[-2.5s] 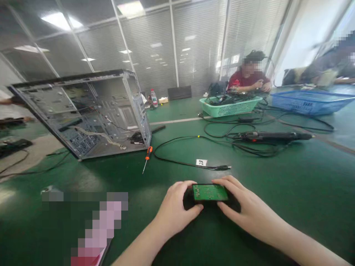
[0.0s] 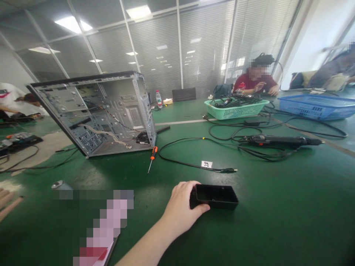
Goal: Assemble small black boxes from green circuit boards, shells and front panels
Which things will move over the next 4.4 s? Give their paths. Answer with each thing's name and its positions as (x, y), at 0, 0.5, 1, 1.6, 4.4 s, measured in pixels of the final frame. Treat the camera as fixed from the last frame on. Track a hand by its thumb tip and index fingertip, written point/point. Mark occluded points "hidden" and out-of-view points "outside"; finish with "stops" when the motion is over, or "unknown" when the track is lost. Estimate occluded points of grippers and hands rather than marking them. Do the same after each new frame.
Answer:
black plastic box shell: (215, 196) (207, 181) (210, 189) (212, 190) hidden
left hand: (206, 207)/(202, 188) (193, 191)/(194, 175) (199, 190)/(194, 175) (190, 180)/(197, 197) (195, 191)/(194, 177)

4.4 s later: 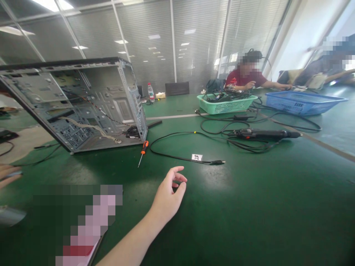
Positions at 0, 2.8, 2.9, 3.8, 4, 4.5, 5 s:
left hand: (184, 183)/(184, 170) (184, 185)/(186, 172) (184, 185)/(186, 172) (187, 186)/(189, 171) (186, 184)/(184, 165) (186, 178)/(181, 178) (180, 169)/(182, 181)

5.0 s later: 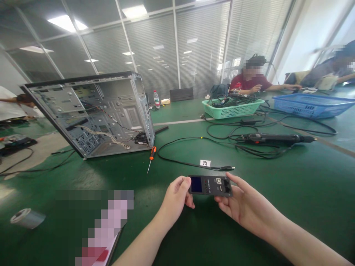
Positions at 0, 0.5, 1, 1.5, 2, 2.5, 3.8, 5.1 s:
black plastic box shell: (209, 185) (207, 184) (206, 184) (205, 184) (208, 187) (206, 187) (209, 189) (202, 197)
green circuit board: hidden hidden hidden hidden (206, 181) (205, 189) (208, 185) (205, 191)
left hand: (191, 175)/(193, 187) (187, 175)/(190, 184) (188, 175)/(191, 182) (188, 176)/(189, 179) (199, 196)/(194, 174) (195, 199)/(196, 181) (206, 201)/(196, 173) (205, 208)/(200, 190)
right hand: (222, 175)/(215, 183) (221, 174)/(214, 179) (222, 176)/(212, 179) (221, 180)/(212, 178) (223, 194)/(216, 178) (216, 192)/(212, 173) (215, 184)/(213, 182) (198, 196)/(196, 188)

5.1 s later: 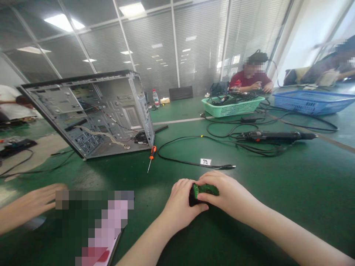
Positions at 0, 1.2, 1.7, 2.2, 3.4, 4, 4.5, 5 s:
black plastic box shell: (203, 196) (212, 193) (212, 194) (212, 190) (209, 187) (209, 184) (207, 183) (212, 185)
left hand: (206, 207)/(201, 189) (206, 207)/(201, 189) (207, 207)/(202, 189) (202, 199)/(201, 182) (187, 173)/(191, 195) (187, 171)/(194, 188) (186, 170)/(192, 178) (190, 179)/(191, 168)

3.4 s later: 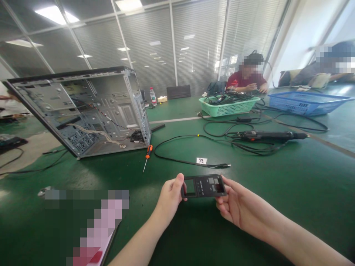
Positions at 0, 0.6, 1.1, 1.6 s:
left hand: (182, 172)/(186, 194) (183, 170)/(189, 186) (181, 169)/(187, 177) (185, 178)/(187, 167)
right hand: (216, 180)/(218, 190) (216, 184)/(216, 193) (219, 177)/(208, 177) (221, 194)/(214, 176)

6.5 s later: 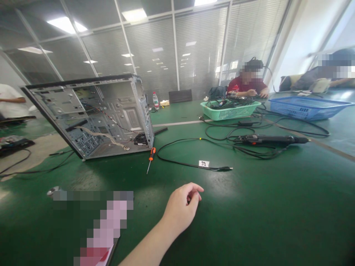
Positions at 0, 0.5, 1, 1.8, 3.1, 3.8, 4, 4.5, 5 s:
black plastic box shell: hidden hidden (269, 194) (206, 187) (208, 187) (205, 184) stops
green circuit board: hidden hidden (267, 185) (205, 185) hidden hidden hidden hidden hidden
left hand: (197, 193)/(205, 194) (198, 193)/(204, 194) (203, 198)/(202, 180) (203, 197)/(192, 187) (196, 181)/(192, 183) (187, 172)/(191, 183) (189, 172)/(191, 184) (188, 172)/(191, 184) (190, 179)/(191, 178)

